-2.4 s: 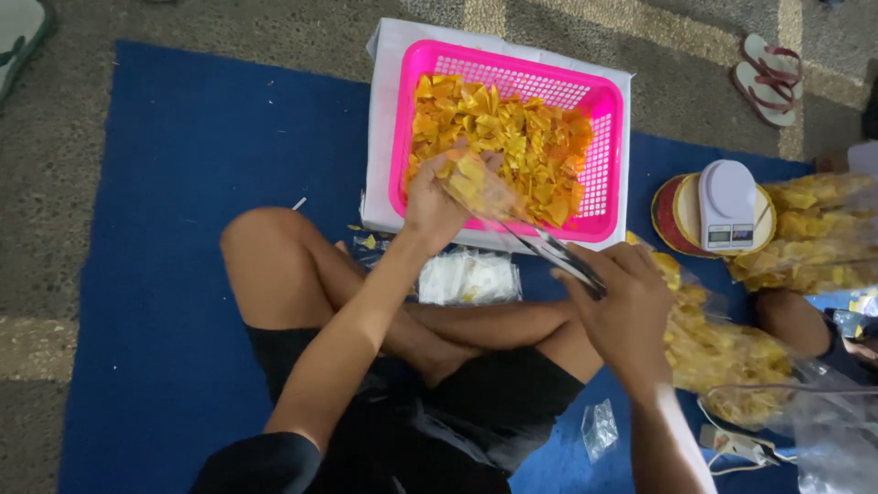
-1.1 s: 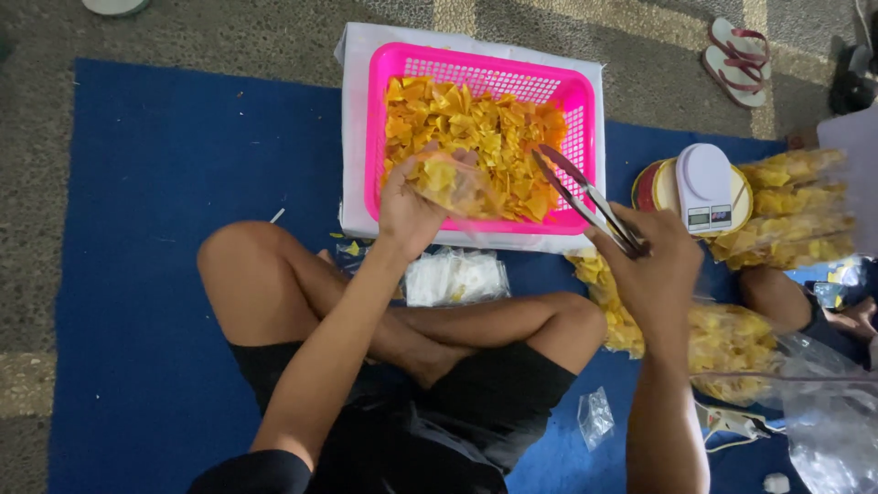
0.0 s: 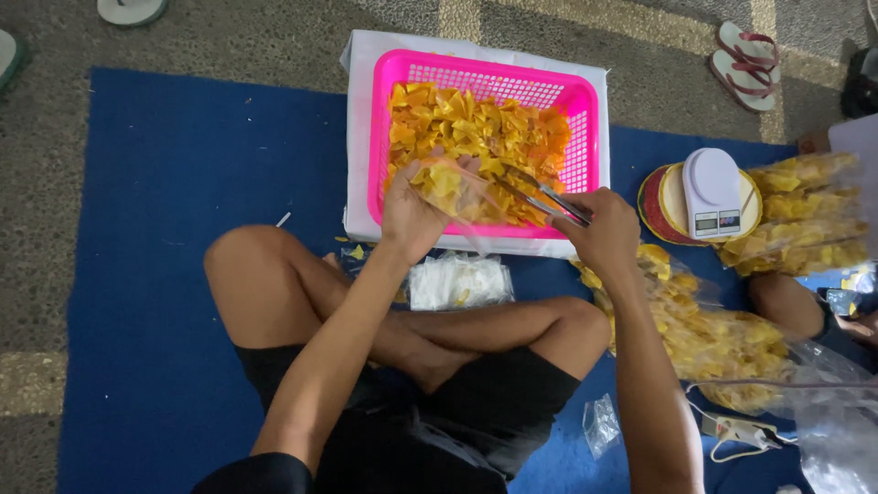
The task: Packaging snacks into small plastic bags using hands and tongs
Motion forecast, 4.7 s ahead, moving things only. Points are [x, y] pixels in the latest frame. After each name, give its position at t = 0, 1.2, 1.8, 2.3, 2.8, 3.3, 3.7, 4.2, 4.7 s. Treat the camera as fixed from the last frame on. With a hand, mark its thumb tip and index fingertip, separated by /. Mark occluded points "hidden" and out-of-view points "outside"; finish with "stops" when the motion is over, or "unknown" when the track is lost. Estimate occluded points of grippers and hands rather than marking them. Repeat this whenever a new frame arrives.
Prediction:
metal tongs: [539, 196] [555, 260] [499, 229] [503, 233] [572, 226] [541, 189] [532, 181] [545, 188] [559, 205]
right hand: [547, 220]/[564, 203] [560, 297]/[583, 263] [503, 248]/[522, 232] [501, 256]/[523, 233] [572, 264]/[602, 239] [545, 212]/[559, 188] [539, 203]/[552, 183] [546, 216]/[566, 203] [564, 228]/[579, 206]

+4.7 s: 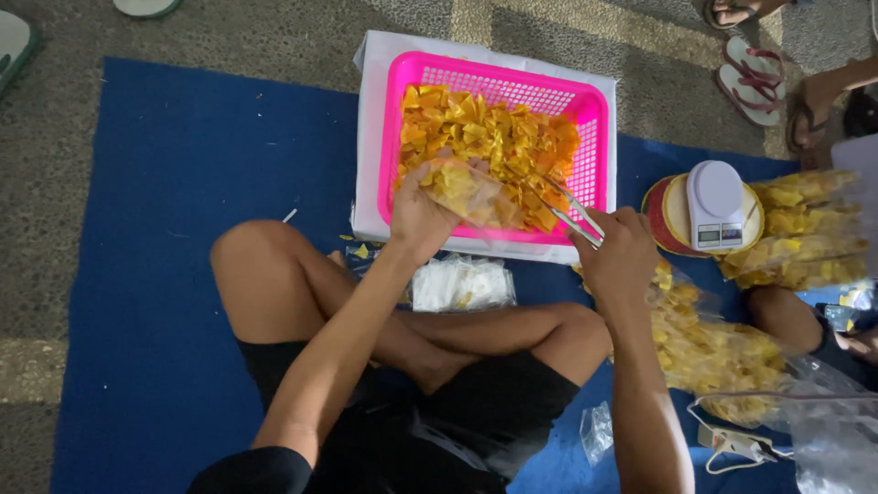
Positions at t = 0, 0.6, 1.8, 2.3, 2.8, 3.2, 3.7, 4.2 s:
metal tongs: [567, 210] [559, 207] [524, 243] [515, 228] [595, 240] [548, 190] [508, 165] [513, 160]
right hand: [571, 234]/[586, 212] [563, 229]/[576, 214] [530, 264]/[546, 246] [515, 243]/[532, 221] [597, 274]/[626, 248] [546, 207]/[562, 186] [519, 189]/[532, 167] [522, 184]/[534, 166]

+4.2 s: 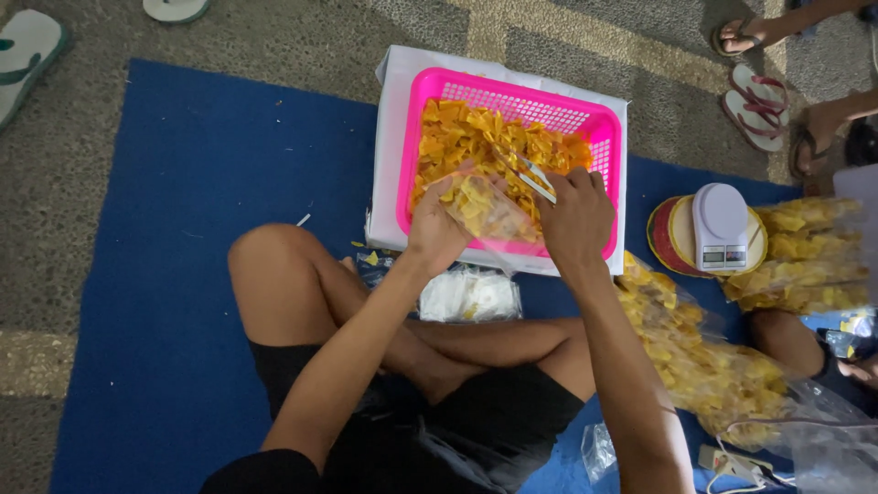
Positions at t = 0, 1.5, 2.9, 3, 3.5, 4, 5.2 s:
metal tongs: [528, 174] [554, 276] [530, 254] [531, 255] [551, 270] [598, 259] [575, 179]
right hand: [536, 198]/[549, 181] [556, 306]/[578, 290] [529, 280]/[552, 256] [528, 280]/[555, 257] [550, 305]/[577, 281] [589, 289]/[623, 268] [574, 199]/[594, 186]

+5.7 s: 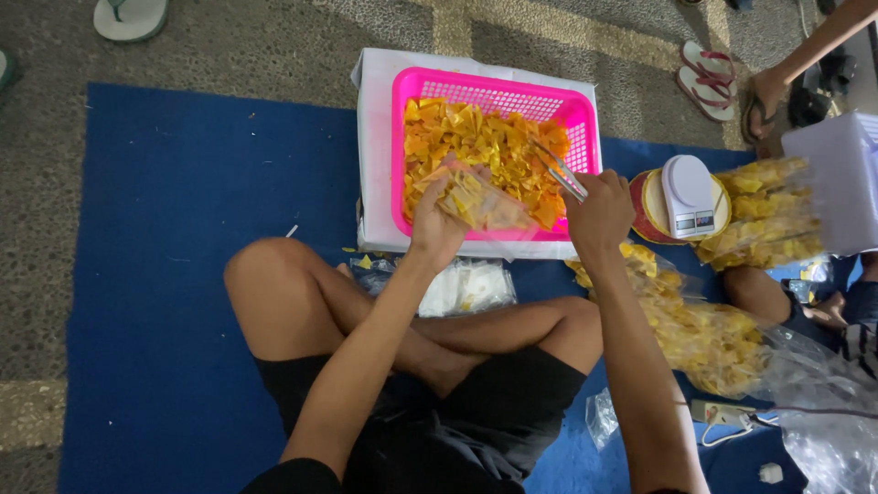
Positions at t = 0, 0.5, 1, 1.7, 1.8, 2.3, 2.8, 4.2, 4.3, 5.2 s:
metal tongs: [560, 170] [589, 228] [576, 286] [540, 248] [537, 243] [536, 246] [600, 234] [577, 218] [585, 228] [542, 245]
right hand: [562, 192]/[576, 180] [591, 259]/[613, 243] [579, 315]/[596, 290] [538, 264]/[556, 248] [536, 260]/[554, 246] [530, 257]/[550, 238] [594, 266]/[621, 244] [575, 246]/[591, 233] [585, 261]/[605, 247] [536, 260]/[555, 244]

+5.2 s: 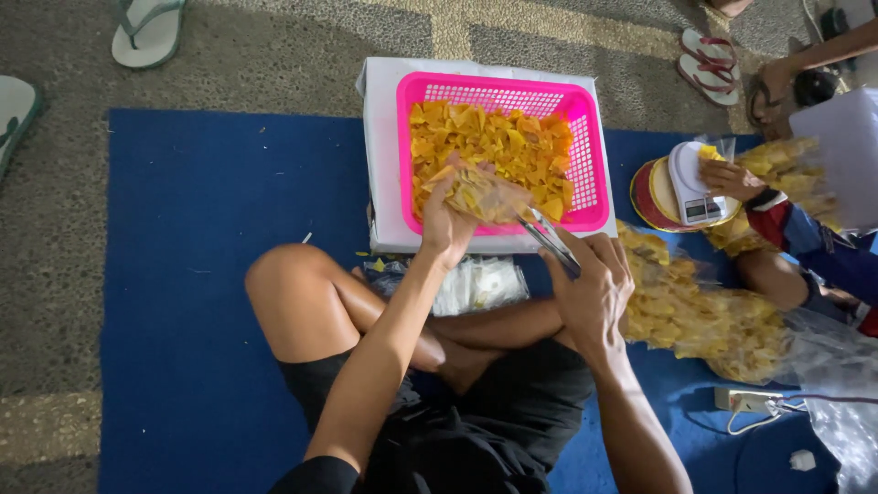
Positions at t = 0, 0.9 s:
metal tongs: [543, 235] [569, 244]
right hand: [538, 249]/[557, 233] [567, 278]/[592, 253]

